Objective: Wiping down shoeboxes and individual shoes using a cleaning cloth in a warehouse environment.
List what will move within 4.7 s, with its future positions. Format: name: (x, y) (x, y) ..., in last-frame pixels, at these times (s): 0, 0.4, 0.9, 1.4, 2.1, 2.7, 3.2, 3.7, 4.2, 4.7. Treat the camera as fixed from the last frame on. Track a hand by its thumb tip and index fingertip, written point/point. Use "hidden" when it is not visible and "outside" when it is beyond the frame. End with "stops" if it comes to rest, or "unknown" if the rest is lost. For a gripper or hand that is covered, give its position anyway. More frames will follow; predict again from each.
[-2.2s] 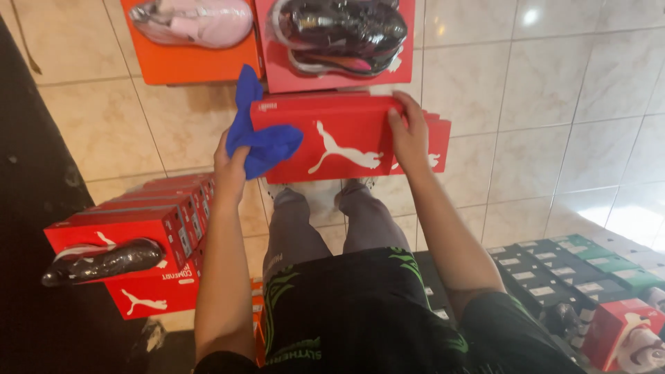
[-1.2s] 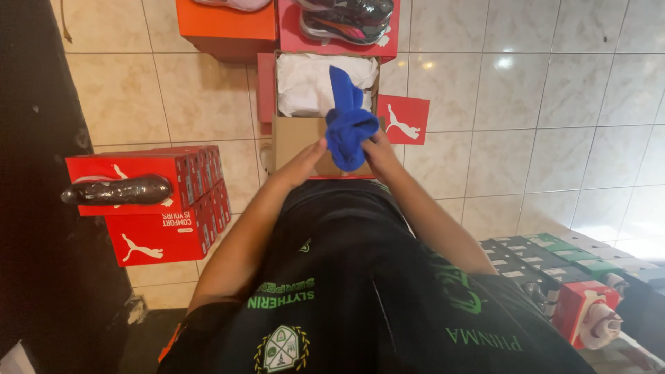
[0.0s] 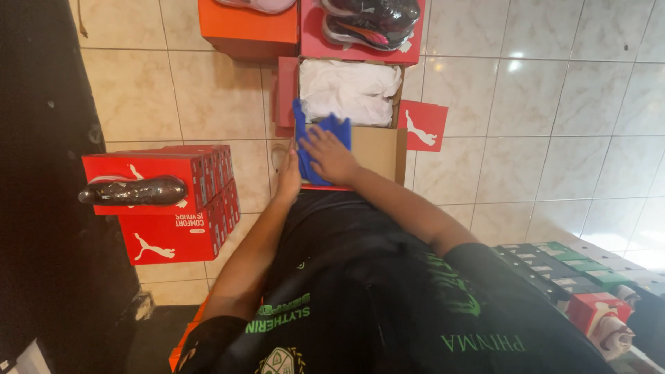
blue cleaning cloth: (320, 145) (369, 140) (369, 142) (371, 139) (375, 136) (362, 138) (449, 142) (381, 140) (373, 129) (389, 140)
red Puma shoebox: (349, 116) (349, 115) (351, 113) (355, 113) (360, 118) (360, 122) (350, 115) (333, 83) (331, 73) (283, 76)
left hand: (291, 146)/(294, 136) (292, 145)/(294, 136) (292, 144)/(295, 136) (293, 140)/(297, 133) (300, 146)/(302, 139) (301, 145)/(304, 138) (283, 120)/(281, 124) (281, 94)/(269, 98) (281, 89)/(283, 83) (286, 126)/(244, 96)
right hand: (311, 164)/(300, 141) (361, 150)/(360, 131) (365, 154)/(361, 136) (369, 149)/(367, 134) (369, 145)/(369, 132) (358, 146)/(358, 135) (417, 138)/(415, 122) (379, 119)/(383, 114) (376, 105)/(370, 112) (366, 142)/(372, 136)

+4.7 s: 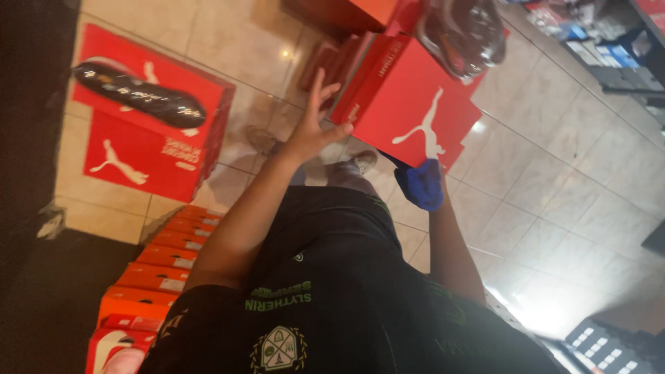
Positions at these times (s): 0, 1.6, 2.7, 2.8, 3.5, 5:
blue cleaning cloth: (421, 185) (245, 60) (266, 95) (261, 93) (228, 36) (394, 167)
red Puma shoebox: (410, 104) (231, 20) (209, 43) (204, 37) (188, 28) (188, 28)
left hand: (349, 127)/(319, 71) (219, 16)/outside (232, 26)/(239, 15) (231, 31)/(237, 12) (256, 23)/(256, 17) (352, 85)/(351, 69)
right hand: (399, 174)/(410, 174) (237, 38)/(239, 37) (242, 69)/(250, 69) (243, 70)/(253, 71) (206, 34)/(213, 33) (412, 165)/(413, 165)

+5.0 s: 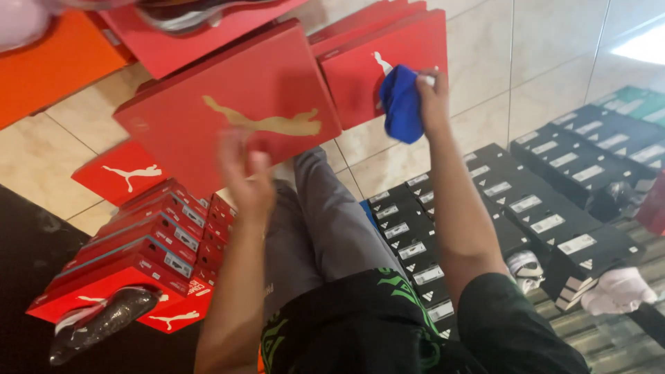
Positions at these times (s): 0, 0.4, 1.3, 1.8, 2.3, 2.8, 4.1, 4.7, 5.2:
blue cleaning cloth: (401, 104) (437, 79) (508, 146) (360, 162) (289, 137) (250, 115) (198, 117) (176, 145) (210, 121)
red Puma shoebox: (382, 71) (390, 62) (468, 93) (270, 126) (223, 130) (251, 118) (265, 116) (260, 116) (262, 126)
left hand: (257, 154)/(234, 141) (366, 102)/(347, 110) (407, 142)/(372, 135) (218, 190)/(204, 192) (187, 176)/(180, 181) (177, 181)/(184, 176) (189, 171)/(190, 166) (185, 171)/(178, 160) (189, 186)/(162, 157)
right hand: (421, 79)/(420, 74) (439, 57)/(459, 45) (514, 122)/(524, 126) (355, 138)/(371, 124) (306, 131)/(321, 78) (189, 152)/(179, 97) (192, 154)/(179, 89) (197, 183)/(149, 148) (209, 163)/(184, 111)

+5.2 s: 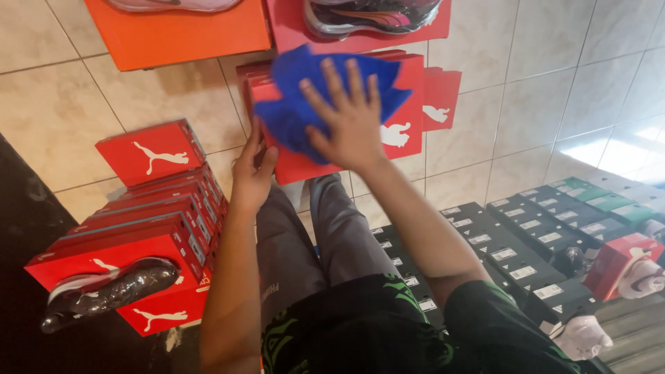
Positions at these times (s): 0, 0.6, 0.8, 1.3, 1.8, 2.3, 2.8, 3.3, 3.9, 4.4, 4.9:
blue cleaning cloth: (322, 99) (311, 119) (370, 117) (380, 130) (387, 98) (390, 92) (317, 117) (256, 113) (268, 111) (305, 99) (371, 133)
red Puma shoebox: (341, 119) (332, 118) (316, 115) (318, 119) (324, 126) (323, 127) (335, 122) (340, 129) (342, 134) (343, 135) (338, 135)
left hand: (272, 151)/(256, 123) (259, 148)/(241, 116) (254, 146)/(234, 120) (265, 125)/(234, 110) (276, 125)/(236, 114) (281, 126)/(241, 115) (282, 128)/(244, 112) (282, 134)/(253, 124) (285, 136)/(260, 126) (288, 137)/(257, 124) (274, 138)/(250, 121)
right hand: (307, 131)/(306, 85) (306, 153)/(300, 111) (346, 150)/(352, 107) (363, 163)/(394, 120) (391, 116)/(393, 97) (393, 105)/(393, 106) (306, 140)/(300, 110) (229, 95)/(257, 94) (247, 89)/(272, 94) (294, 90)/(318, 96) (361, 151)/(355, 117)

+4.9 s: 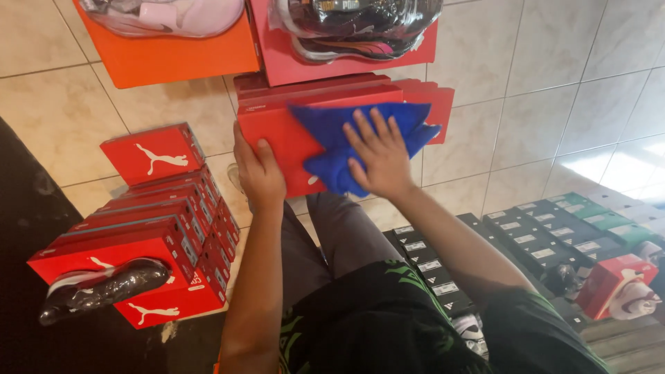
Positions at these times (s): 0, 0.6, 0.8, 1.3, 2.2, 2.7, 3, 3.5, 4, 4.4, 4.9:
blue cleaning cloth: (353, 140) (351, 119) (291, 121) (285, 116) (275, 134) (281, 112) (297, 158) (324, 156) (364, 175) (419, 202) (364, 200)
red Puma shoebox: (322, 140) (327, 135) (338, 132) (338, 132) (338, 132) (338, 132) (338, 132) (337, 131) (334, 136) (363, 156) (368, 160)
left hand: (258, 139)/(235, 121) (225, 166)/(224, 123) (264, 178)/(226, 146) (296, 143)/(259, 123) (275, 150)/(265, 133) (287, 128)/(253, 105) (332, 180)/(306, 157) (342, 171)/(353, 156) (369, 193)/(354, 161) (348, 137)/(343, 112) (356, 131)/(342, 118)
right hand: (343, 158)/(338, 124) (339, 139)/(336, 102) (283, 140)/(270, 103) (336, 136)/(350, 87) (330, 147)/(352, 89) (332, 142)/(351, 90) (356, 125)/(365, 84) (371, 131)/(366, 85) (440, 176)/(428, 132) (422, 211)/(438, 209) (382, 203)/(379, 187)

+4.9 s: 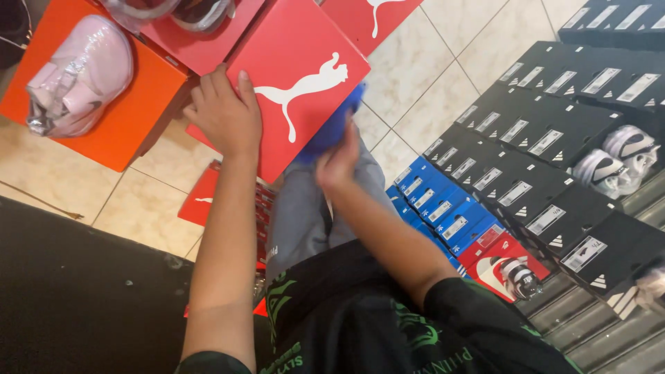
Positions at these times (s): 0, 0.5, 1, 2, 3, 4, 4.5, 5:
blue cleaning cloth: (332, 130) (284, 181) (292, 174) (233, 60) (215, 73) outside (208, 78) outside
red Puma shoebox: (286, 91) (283, 92) (267, 92) (258, 66) (283, 62) (285, 49) (287, 58) (285, 62)
left hand: (241, 73)/(225, 69) (246, 77)/(222, 72) (230, 78)/(207, 75) (292, 77)/(264, 41) (200, 50)/(211, 71) outside (196, 47)/(212, 53) outside
right hand: (354, 120)/(343, 103) (301, 145)/(286, 142) (292, 141)/(284, 138) (296, 49)/(279, 23) (285, 80)/(277, 20) (289, 71)/(280, 11) (288, 77)/(280, 16) (292, 77)/(287, 18)

